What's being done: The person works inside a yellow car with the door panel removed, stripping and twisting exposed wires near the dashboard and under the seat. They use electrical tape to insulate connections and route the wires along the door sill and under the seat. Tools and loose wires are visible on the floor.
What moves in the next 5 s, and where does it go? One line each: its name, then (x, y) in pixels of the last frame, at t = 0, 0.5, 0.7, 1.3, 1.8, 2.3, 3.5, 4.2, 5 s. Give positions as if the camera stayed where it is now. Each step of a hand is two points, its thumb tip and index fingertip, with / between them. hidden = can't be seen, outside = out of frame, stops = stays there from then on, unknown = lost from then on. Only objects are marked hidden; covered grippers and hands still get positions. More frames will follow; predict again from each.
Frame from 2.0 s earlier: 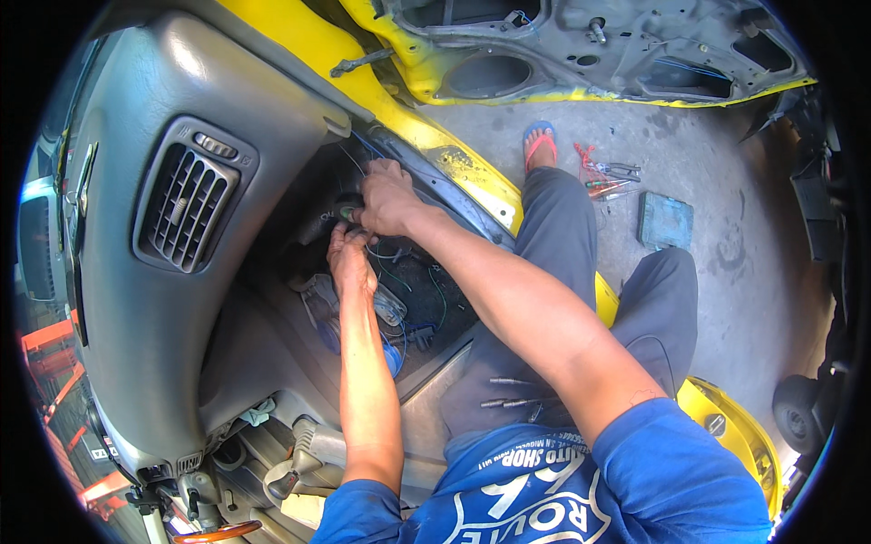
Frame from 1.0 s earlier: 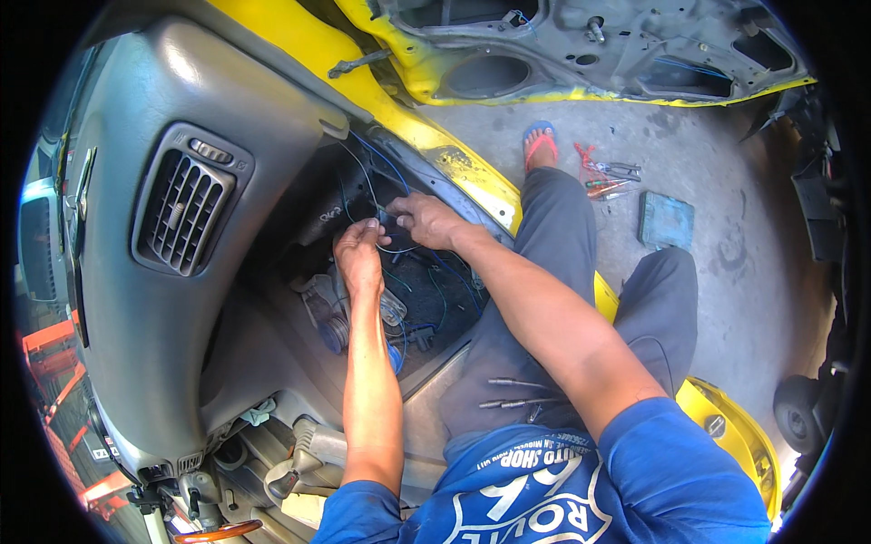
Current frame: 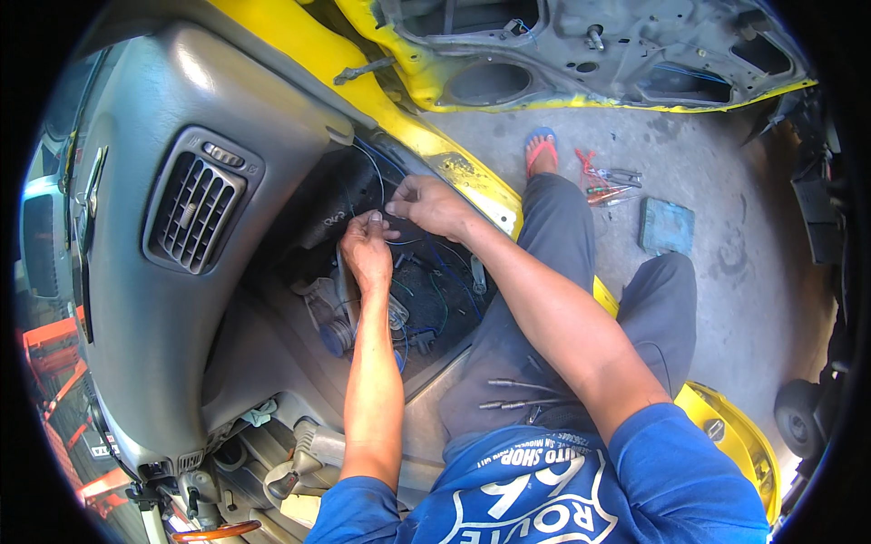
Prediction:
black electrical tape roll: (395, 208) (377, 214) (367, 220) (378, 216) (401, 210) (399, 206) (403, 201) (405, 198) (407, 195)
bundle of blue, green and white wires: (382, 218) (389, 217) (386, 219) (387, 218) (394, 213) (385, 211) (382, 203) (378, 203) (396, 199)
left hand: (377, 213)/(379, 213) (388, 217)/(392, 217) (388, 223)/(392, 226) (379, 224)/(376, 223) (381, 212)/(392, 212) (382, 201)/(389, 210) (381, 207)/(380, 198) (378, 198)/(385, 197) (394, 204)/(393, 194)
right hand: (390, 209)/(400, 205) (397, 208)/(394, 201) (384, 198)/(380, 199) (370, 208)/(385, 202) (409, 213)/(407, 204) (401, 226)/(395, 202) (386, 211)/(404, 199) (383, 205)/(402, 202) (401, 199)/(399, 184)

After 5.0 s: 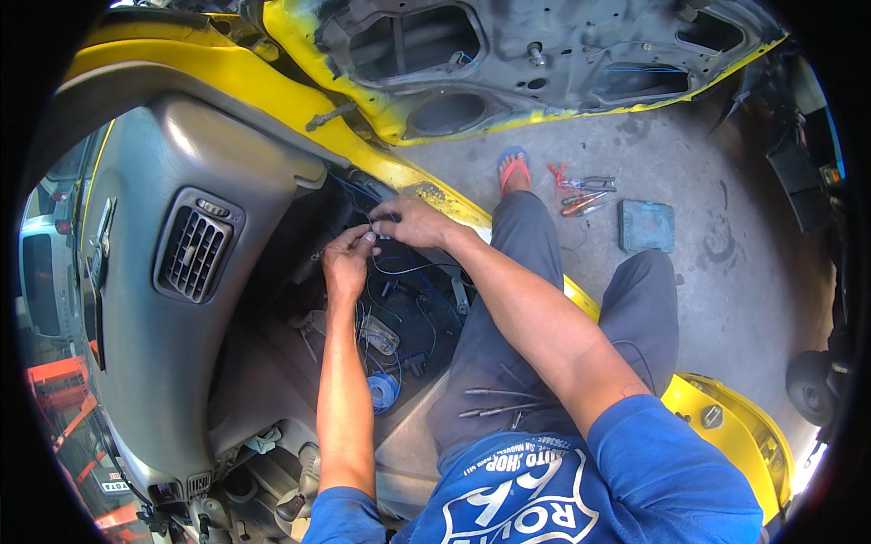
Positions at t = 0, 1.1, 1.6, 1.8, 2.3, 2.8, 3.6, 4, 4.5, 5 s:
black electrical tape roll: (382, 226) (353, 231) (335, 224) (362, 239) (365, 229) (339, 218) (370, 241) (369, 228) (352, 224) (336, 216)
bundle of blue, green and white wires: (373, 231) (373, 223) (366, 228) (370, 215) (366, 213) (366, 217) (363, 212) (370, 208) (367, 211) (365, 214)
left hand: (371, 236)/(370, 226) (341, 227)/(344, 220) (342, 227)/(327, 213) (344, 248)/(320, 226) (384, 237)/(360, 209) (348, 217)/(329, 198) (350, 241)/(324, 214) (383, 235)/(362, 202) (373, 229)/(342, 201) (335, 228)/(331, 212)
right hand: (377, 231)/(375, 217) (378, 219)/(380, 216) (372, 224)/(372, 232) (372, 219)/(376, 224) (367, 219)/(367, 218) (363, 210)/(366, 212) (357, 212)/(363, 220) (365, 213)/(372, 216) (363, 222)/(378, 216) (357, 215)/(369, 224)

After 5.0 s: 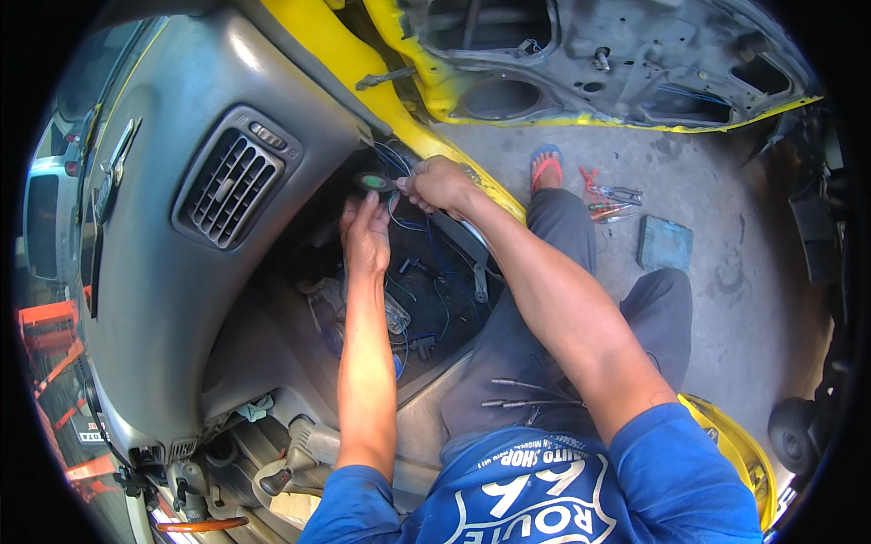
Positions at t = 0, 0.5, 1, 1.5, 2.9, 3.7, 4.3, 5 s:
black electrical tape roll: (373, 182) (391, 204) (383, 188) (391, 207) hidden (667, 261) (658, 286) (662, 283)
bundle of blue, green and white wires: (403, 185) (405, 184) (403, 183) (402, 181) (387, 207) (390, 210) (394, 200) (388, 214)
left hand: (371, 194)/(367, 178) (422, 214)/(391, 177) (385, 192)/(397, 183) (359, 201)/(361, 177) (381, 200)/(385, 209) (345, 202)/(346, 204) (360, 202)/(342, 193) (328, 165)/(330, 166)
right hand: (395, 185)/(405, 196) (397, 189)/(408, 192) (392, 189)/(404, 198) (393, 184)/(404, 194) (391, 223)/(396, 217) (666, 242)/(655, 247) (669, 263)/(655, 263) (672, 262)/(657, 263)

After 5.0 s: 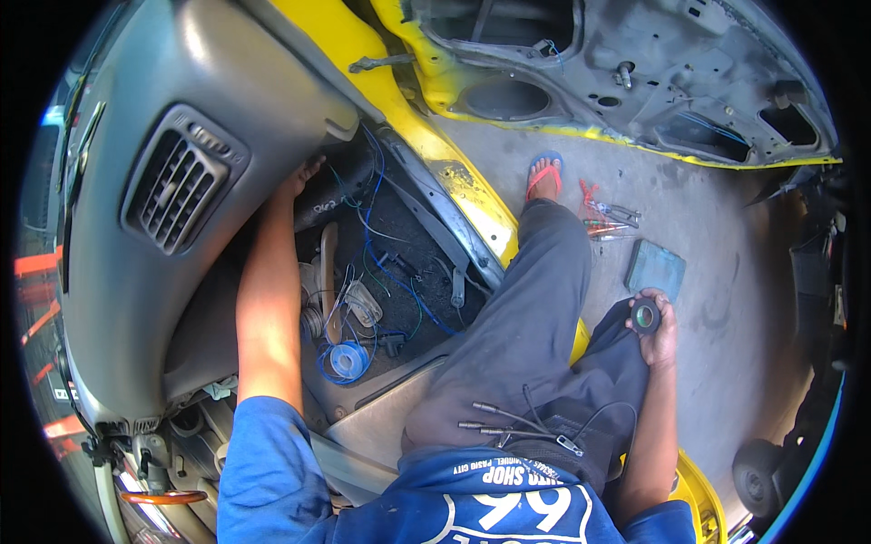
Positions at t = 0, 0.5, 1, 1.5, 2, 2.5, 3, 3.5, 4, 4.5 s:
black electrical tape roll: (645, 316) (644, 312) (648, 318) (648, 317) (644, 313) (552, 213) hidden hidden hidden hidden
bundle of blue, green and white wires: (370, 204) (381, 210) (388, 212) (394, 229) (371, 213) (406, 208) (404, 235) (400, 227) (417, 195) (417, 188)
left hand: (314, 147)/(316, 148) (306, 184)/(297, 180) (387, 217)/(385, 209) (415, 233)/(408, 237) (345, 170)/(355, 175) (396, 191)/(405, 187) (396, 202)/(405, 194) (327, 162)/(335, 161) (346, 188)/(334, 152) (298, 177)/(307, 155)
right hand: (660, 297)/(644, 294) (659, 293)/(644, 290) (665, 298)/(648, 294) (666, 297)/(648, 293) (663, 287)/(642, 290) (545, 221)/(555, 213) (410, 270)/(418, 271) (430, 276)/(437, 277) (444, 233)/(449, 230) (450, 229)/(454, 230)

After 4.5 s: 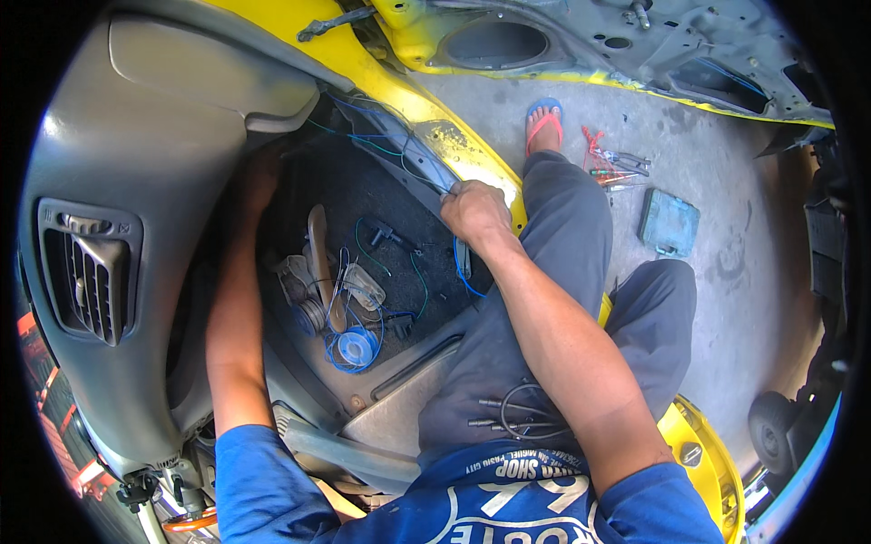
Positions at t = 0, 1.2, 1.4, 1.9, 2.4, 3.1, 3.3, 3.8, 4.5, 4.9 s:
bundle of blue, green and white wires: (404, 156) (398, 164) (404, 162) (393, 150) (394, 158) (405, 153) (416, 140) (424, 138) (405, 162) (409, 170)
left hand: (273, 166)/(278, 139) (250, 219)/(260, 206) (233, 197)/(242, 189) (262, 149)/(249, 151) (296, 119)/(279, 92) (309, 106)/(305, 102) (358, 125)/(350, 118) (369, 127)/(353, 124) (350, 151)/(339, 151) (358, 139)/(337, 123)
right hand: (447, 199)/(452, 198) (428, 204)/(434, 199) (428, 204)/(434, 199) (414, 205)/(419, 201) (413, 201)/(420, 201) (439, 197)/(445, 192) (453, 178)/(460, 177) (462, 180)/(468, 178) (483, 207)/(490, 199) (485, 213)/(489, 204)

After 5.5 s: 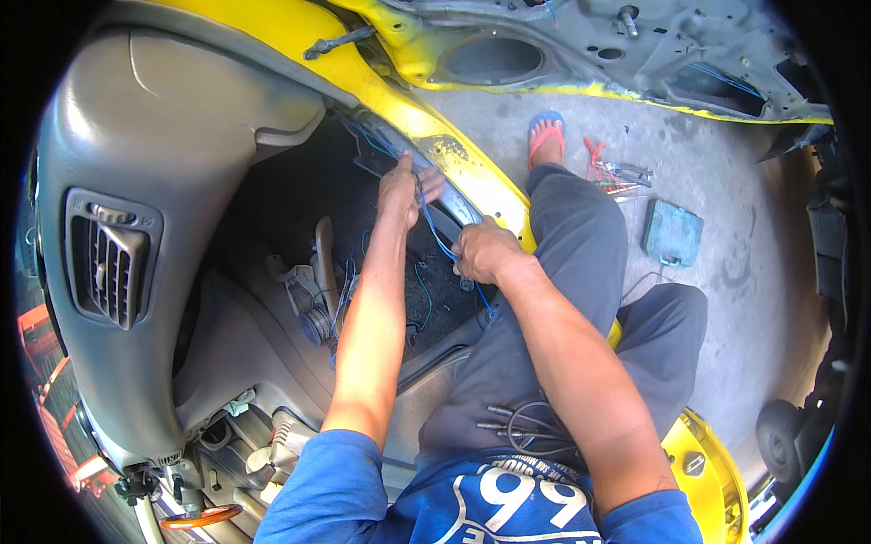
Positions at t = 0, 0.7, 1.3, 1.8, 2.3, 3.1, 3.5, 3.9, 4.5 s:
black electrical tape roll: hidden hidden hidden hidden hidden (437, 150) (419, 148) (396, 142) (396, 148)
bundle of blue, green and white wires: (423, 207) (409, 187) (399, 187) (416, 184) (422, 208) (371, 154) (371, 147) (362, 157) (368, 150)
left hand: (400, 152)/(412, 163) (379, 126)/(380, 128) (338, 113)/(344, 121) (365, 187)/(376, 193) (372, 134)/(392, 137) (368, 152)/(382, 151) (373, 149)/(386, 146) (367, 163)/(367, 154) (371, 159)/(371, 153)
right hand: (465, 264)/(467, 251) (456, 236)/(461, 228) (462, 233)/(466, 228) (465, 239)/(471, 229) (459, 268)/(465, 257) (431, 181)/(426, 145) (424, 178)/(406, 133) (400, 159)/(391, 134) (398, 162)/(388, 144)

